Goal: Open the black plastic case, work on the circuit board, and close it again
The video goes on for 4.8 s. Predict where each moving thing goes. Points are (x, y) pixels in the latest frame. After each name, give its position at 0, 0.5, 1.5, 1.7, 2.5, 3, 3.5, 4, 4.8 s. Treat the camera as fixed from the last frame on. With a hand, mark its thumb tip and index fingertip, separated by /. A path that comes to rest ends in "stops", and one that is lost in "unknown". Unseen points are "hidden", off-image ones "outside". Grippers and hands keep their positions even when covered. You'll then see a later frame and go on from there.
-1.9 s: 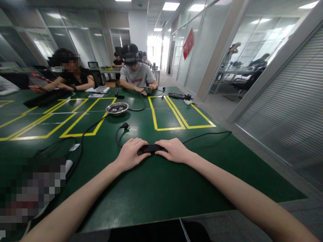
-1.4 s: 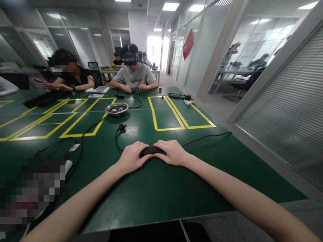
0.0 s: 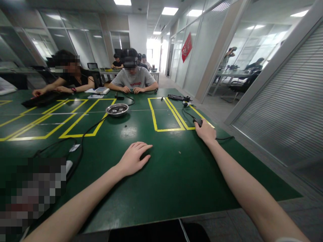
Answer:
black plastic case cover: (199, 122) (200, 122) (198, 122) (198, 123) (201, 122) (201, 123) (203, 121) (176, 130) (151, 145)
black plastic case base: (198, 125) (200, 125) (197, 125) (197, 125) (197, 127) (197, 126) (197, 127) (173, 136) (154, 168)
circuit board with black power cord: (199, 124) (200, 123) (198, 123) (198, 124) (199, 124) (200, 124) (204, 124) (176, 133) (158, 153)
left hand: (149, 156)/(153, 148) (149, 157)/(154, 149) (149, 157)/(154, 150) (150, 157)/(155, 152) (150, 157)/(154, 152) (150, 158)/(155, 153) (150, 158)/(155, 154) (151, 158)/(156, 152) (151, 164)/(151, 151)
right hand: (195, 122)/(200, 121) (197, 122)/(202, 121) (196, 123)/(198, 122) (195, 124)/(198, 120) (207, 122)/(204, 121) (195, 124)/(197, 125) (199, 122)/(202, 121) (172, 137)/(173, 131) (165, 153)/(159, 146)

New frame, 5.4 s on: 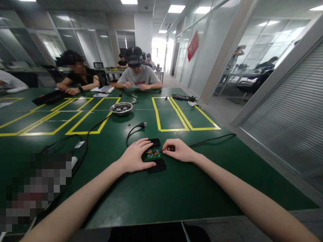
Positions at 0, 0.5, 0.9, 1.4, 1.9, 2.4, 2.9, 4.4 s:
black plastic case cover: (154, 143) (153, 142) (153, 142) (153, 142) (153, 142) (153, 142) (152, 142) (156, 154)
black plastic case base: (156, 167) (155, 165) (155, 165) (155, 165) (155, 164) (154, 164) (153, 160) (155, 160)
circuit board with black power cord: (153, 154) (152, 152) (153, 153) (156, 162) (155, 161) (154, 162) (153, 157) (155, 158)
left hand: (154, 165)/(155, 145) (153, 154)/(152, 143) (147, 145)/(138, 155) (150, 154)/(140, 162) (150, 152)/(142, 161) (146, 149)/(140, 158) (146, 144)/(145, 143) (152, 164)/(147, 157)
right hand: (163, 152)/(164, 153) (162, 152)/(163, 152) (164, 150)/(165, 152) (167, 162)/(169, 162) (162, 156)/(168, 161) (160, 153)/(165, 157) (159, 147)/(162, 150) (158, 162)/(156, 157)

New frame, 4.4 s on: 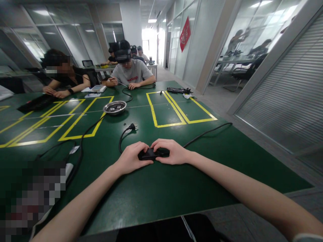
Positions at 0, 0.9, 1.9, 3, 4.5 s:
left hand: (151, 161)/(145, 155) (151, 157)/(150, 151) (150, 154)/(148, 152) (150, 154)/(146, 149) (150, 149)/(150, 143)
right hand: (157, 159)/(155, 155) (155, 156)/(150, 150) (154, 155)/(152, 149) (157, 155)/(156, 149) (154, 155)/(144, 143)

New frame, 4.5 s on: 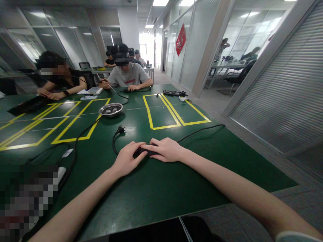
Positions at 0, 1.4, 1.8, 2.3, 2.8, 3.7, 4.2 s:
black plastic case cover: (146, 150) (197, 117) (197, 118) (198, 117) (198, 118) (163, 138) (153, 148)
black plastic case base: (147, 154) (197, 120) (196, 121) (195, 123) (196, 122) (160, 144) (151, 162)
circuit board with black power cord: (147, 152) (197, 118) (197, 120) (196, 121) (198, 120) (162, 141) (154, 151)
left hand: (146, 151)/(146, 146) (146, 156)/(149, 151) (146, 157)/(150, 151) (146, 156)/(150, 152) (147, 157)/(150, 153) (148, 156)/(151, 148) (148, 163)/(150, 150)
right hand: (150, 157)/(140, 146) (195, 117)/(199, 113) (194, 120)/(198, 115) (201, 117)/(200, 116) (192, 119)/(196, 117) (160, 145)/(156, 139) (155, 155)/(150, 148)

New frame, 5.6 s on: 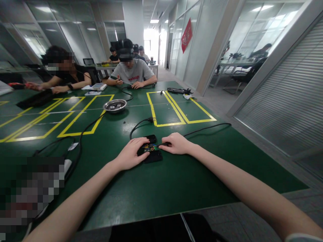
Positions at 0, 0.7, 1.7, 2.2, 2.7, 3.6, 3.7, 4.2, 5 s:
black plastic case cover: (150, 138) (149, 138) (150, 138) (150, 138) (150, 138) (150, 138) (150, 138) (149, 139) (150, 153)
circuit board with black power cord: (150, 148) (149, 147) (150, 147) (150, 147) (150, 156) (152, 156) (152, 155) (152, 155) (152, 159)
left hand: (148, 153)/(150, 144) (149, 153)/(149, 140) (146, 153)/(147, 143) (144, 150)/(146, 141) (142, 146)/(133, 153) (145, 147)/(140, 153) (145, 146)/(141, 152) (152, 163)/(149, 143) (151, 164)/(144, 155)
right hand: (158, 148)/(165, 148) (158, 146)/(166, 147) (158, 146)/(165, 147) (158, 145)/(165, 146) (159, 149)/(171, 153) (157, 146)/(164, 152) (157, 146)/(164, 152) (158, 142)/(156, 136) (157, 157)/(161, 153)

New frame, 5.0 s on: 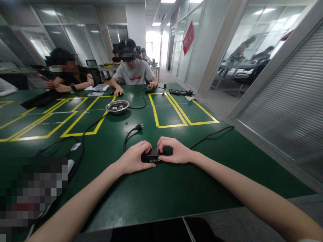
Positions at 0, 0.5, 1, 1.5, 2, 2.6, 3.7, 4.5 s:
black plastic case cover: (152, 154) (156, 154) (152, 149) (150, 148) (154, 147) (151, 147) (196, 118) (202, 114)
black plastic case base: (154, 161) (156, 158) (153, 154) (152, 152) (154, 151) (153, 153) (195, 121) (198, 121)
circuit board with black power cord: (154, 160) (156, 156) (152, 151) (151, 150) (154, 149) (152, 150) (196, 120) (200, 118)
left hand: (153, 165)/(146, 156) (154, 162)/(152, 154) (153, 156)/(152, 149) (151, 148)/(151, 147) (154, 154)/(150, 147) (151, 152)/(153, 142) (151, 155)/(156, 148) (150, 155)/(156, 143)
right hand: (159, 159)/(163, 155) (159, 162)/(154, 156) (156, 155)/(151, 147) (158, 152)/(149, 147) (155, 155)/(153, 146) (156, 156)/(147, 146) (193, 121)/(194, 115) (204, 115)/(202, 117)

